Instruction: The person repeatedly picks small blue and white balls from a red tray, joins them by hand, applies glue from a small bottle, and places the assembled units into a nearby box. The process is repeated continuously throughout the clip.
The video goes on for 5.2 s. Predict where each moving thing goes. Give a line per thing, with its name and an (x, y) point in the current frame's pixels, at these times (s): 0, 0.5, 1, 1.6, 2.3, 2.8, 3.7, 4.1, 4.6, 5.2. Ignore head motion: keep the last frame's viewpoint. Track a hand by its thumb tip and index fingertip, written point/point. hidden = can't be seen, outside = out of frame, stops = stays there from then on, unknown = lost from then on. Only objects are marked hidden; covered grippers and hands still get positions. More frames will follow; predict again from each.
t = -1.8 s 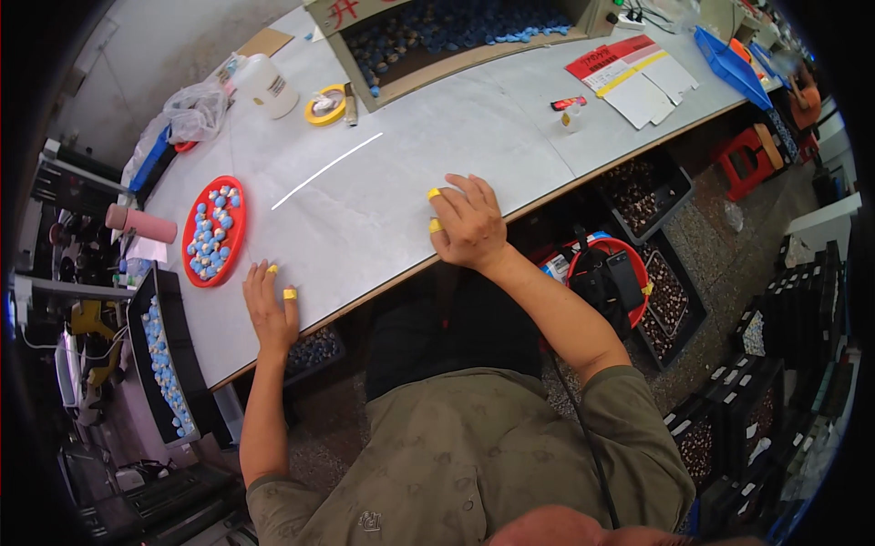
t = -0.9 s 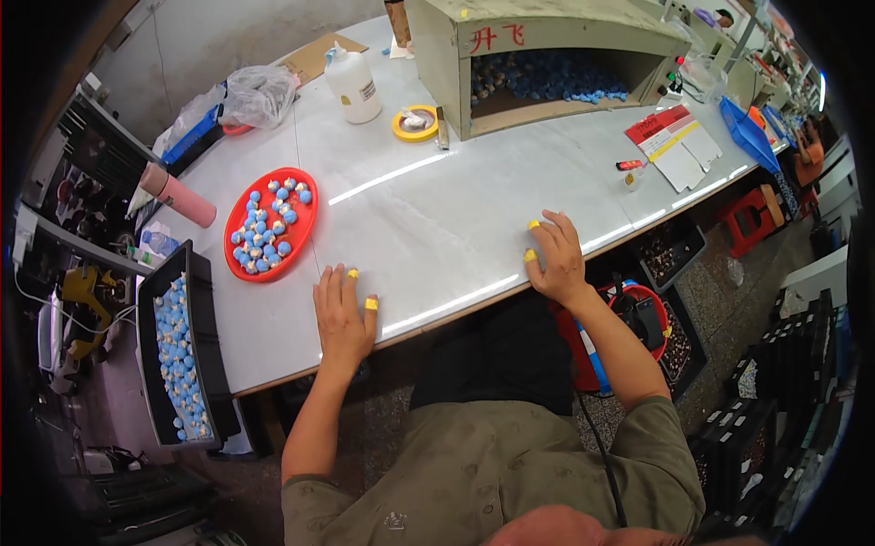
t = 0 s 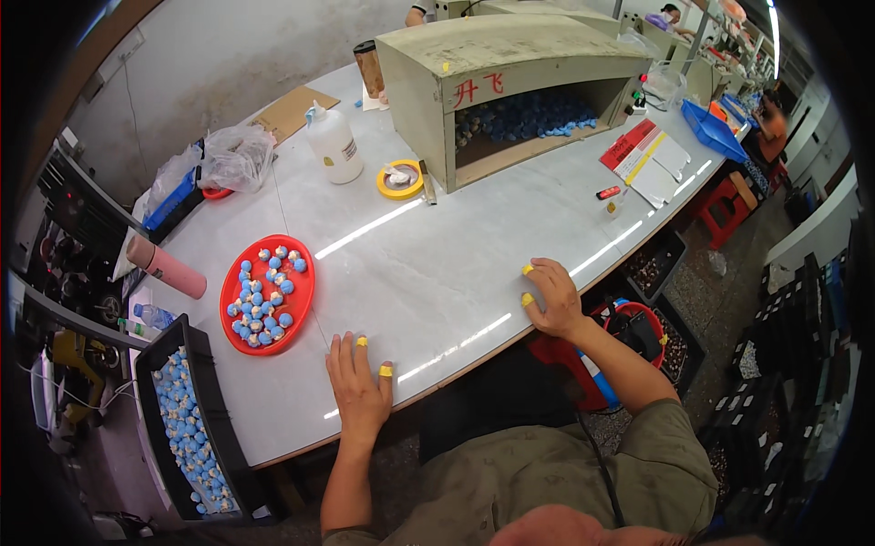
small glue bottle: (612, 206) (612, 206) (612, 206) (612, 206) (492, 261) (496, 278) (486, 290) stops
left hand: (385, 366)/(363, 341) (371, 369)/(352, 350) (392, 347)/(376, 329) (447, 289)/(447, 283) (450, 293)/(450, 285) (453, 293)/(453, 283) (459, 300)/(460, 289) (454, 291)/(454, 286) stops
right hand: (535, 292)/(533, 271) (474, 154)/(469, 135) (473, 195)/(473, 186) (551, 234)/(567, 210) (492, 268)/(489, 249) (488, 289)/(488, 266) (479, 298)/(482, 283) stops

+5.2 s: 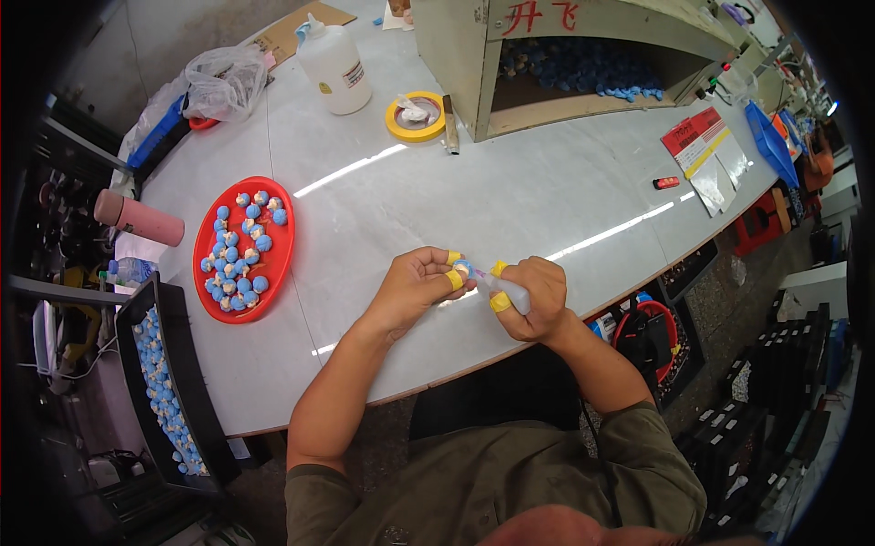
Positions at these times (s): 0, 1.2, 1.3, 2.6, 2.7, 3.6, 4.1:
small glue bottle: (507, 291) (664, 214) (673, 213) (683, 209) stops
left hand: (463, 272)/(464, 262) (452, 267)/(451, 256) (451, 266)/(449, 257) (458, 292)/(459, 273) (457, 286)/(457, 267) (452, 284)/(454, 268) (456, 275)/(456, 261)
right hand: (494, 292)/(502, 277) (652, 219)/(659, 209) (664, 214)/(672, 207) (537, 52)/(549, 28) (521, 58)/(530, 30) (507, 47)/(512, 32) (505, 140)/(499, 112)

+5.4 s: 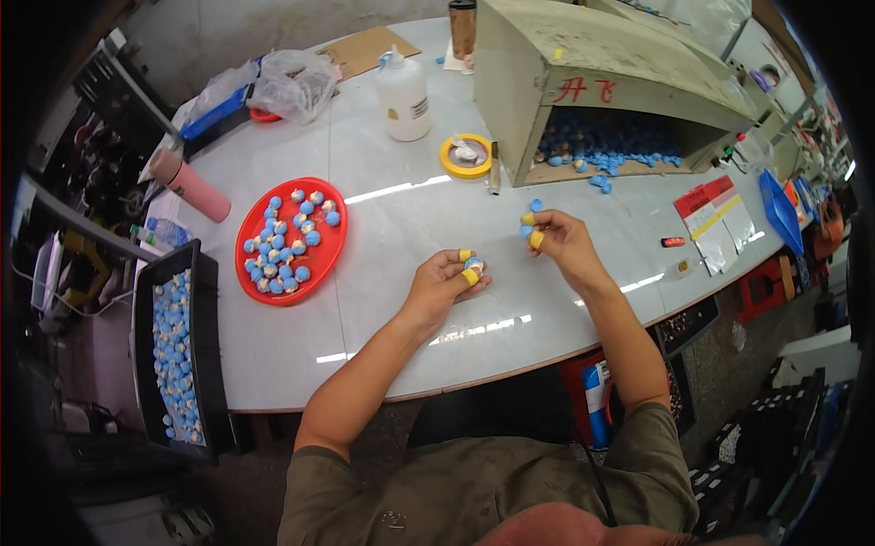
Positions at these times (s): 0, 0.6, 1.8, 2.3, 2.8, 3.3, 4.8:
blue half-shell cap: (526, 229) (483, 252) (480, 263) (481, 262) (476, 267) (483, 273) (473, 271)
right hand: (531, 236)/(525, 221) (486, 259)/(486, 246) (495, 274)/(490, 257) (482, 273)/(483, 260) (481, 259)/(487, 273) (487, 260)/(497, 276) (483, 276)/(477, 269)

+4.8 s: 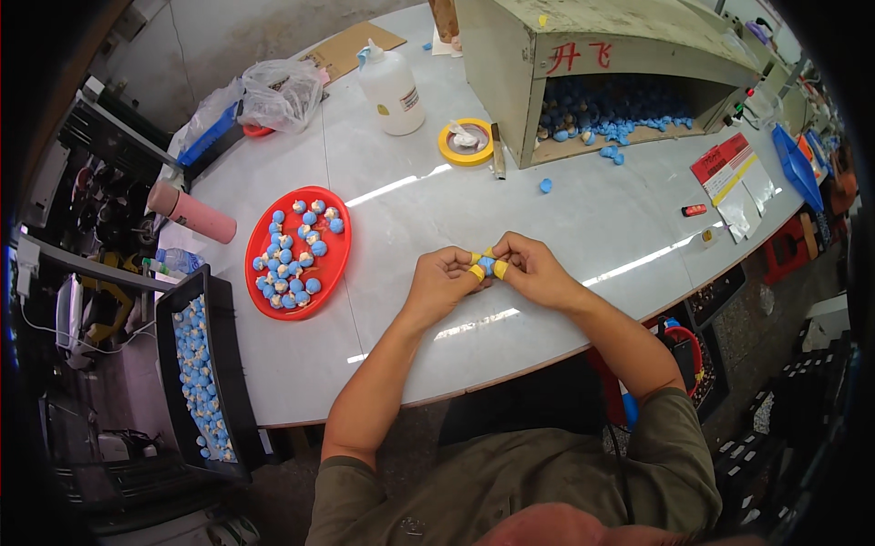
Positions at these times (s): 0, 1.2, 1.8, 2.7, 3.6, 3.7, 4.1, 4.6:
blue and white ball: (485, 266) (484, 258) (480, 256) (380, 228) (326, 271) stops
blue half-shell cap: (487, 263) (484, 257) (480, 255) (381, 227) (326, 271) stops
blue and white ball: (561, 135) (561, 135) (561, 135) (561, 135) (561, 138) (564, 138) (480, 251) (478, 260)
left hand: (480, 270)/(482, 264) (478, 262)/(481, 254) (468, 249)/(476, 245) (372, 230)/(387, 222) (416, 234)/(430, 225) (421, 234)/(436, 227) (475, 241)/(498, 242) (479, 259)/(479, 246)
right hand: (497, 267)/(491, 261) (500, 262)/(488, 252) (490, 255)/(484, 252) (496, 250)/(489, 241) (561, 144)/(574, 129) (562, 142)/(576, 129) (493, 260)/(492, 236) (675, 246)/(711, 240)

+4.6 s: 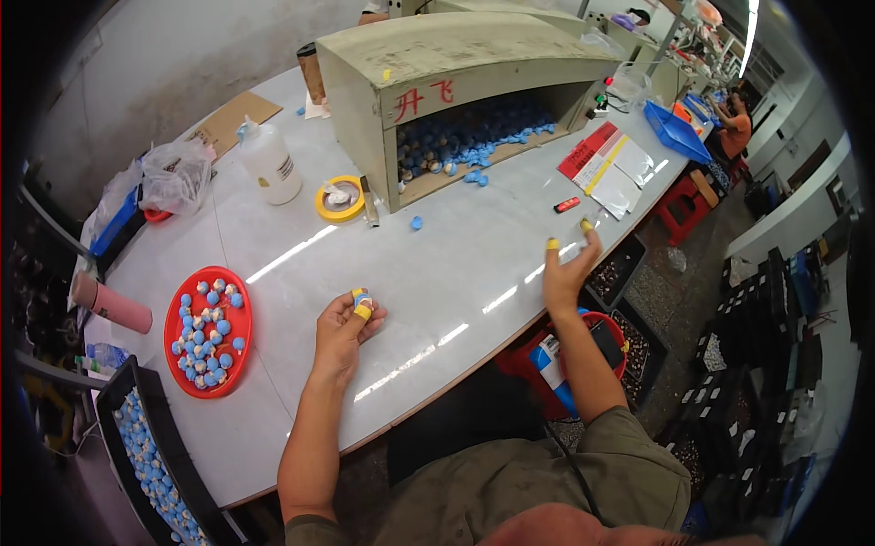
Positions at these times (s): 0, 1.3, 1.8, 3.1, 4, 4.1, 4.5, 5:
small glue bottle: (580, 232) (437, 314) (426, 325) (425, 337) (441, 325) (451, 310) (550, 237) (569, 234)
blue and white ball: (364, 303) (389, 323) (392, 328) (391, 319) (391, 319) (386, 316) (378, 314) (377, 305)
left hand: (368, 303)/(367, 292) (396, 328)/(396, 315) (399, 328)/(405, 321) (392, 320)/(397, 315) (391, 321)/(397, 313) (385, 318)/(390, 306) (381, 314)/(382, 302) (378, 311)/(380, 300)
right hand: (553, 243)/(588, 226) (432, 323)/(430, 303) (421, 330)/(423, 316) (418, 340)/(420, 326) (429, 328)/(432, 314) (440, 314)/(446, 297) (542, 241)/(548, 228) (558, 242)/(568, 232)

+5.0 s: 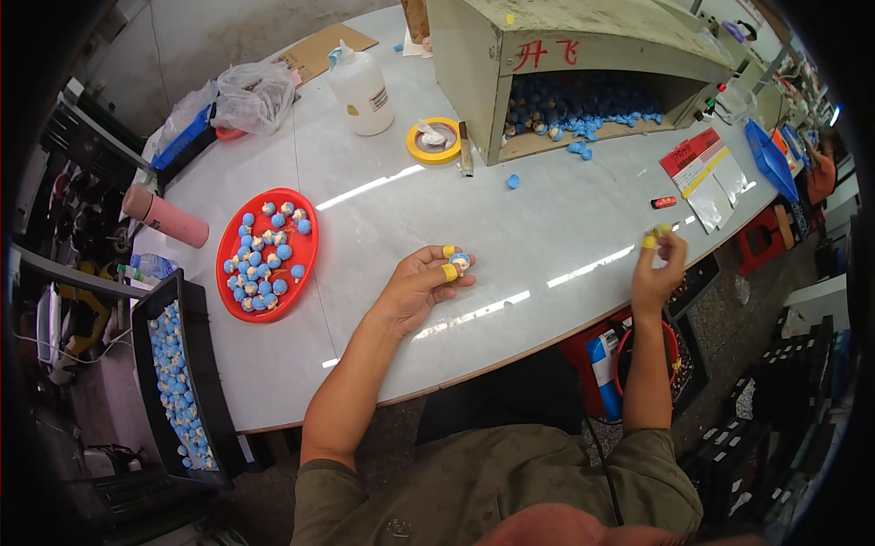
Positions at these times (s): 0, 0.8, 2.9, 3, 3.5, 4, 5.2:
blue and white ball: (459, 261) (444, 243) (455, 248) (455, 248) (454, 249) (452, 250) (462, 257)
blue half-shell cap: (513, 182) (456, 219) (452, 245) (452, 246) (451, 246) (448, 248) (457, 255)
left hand: (455, 266)/(459, 254) (445, 248)/(440, 237) (448, 248)/(449, 240) (448, 248)/(449, 240) (447, 250)/(450, 243) (447, 250)/(450, 242) (453, 246)/(459, 250)
right hand: (650, 237)/(661, 230) (466, 227)/(464, 209) (470, 248)/(467, 233) (469, 249)/(466, 234) (469, 247)/(467, 236) (468, 250)/(466, 239) (464, 241)/(472, 256)

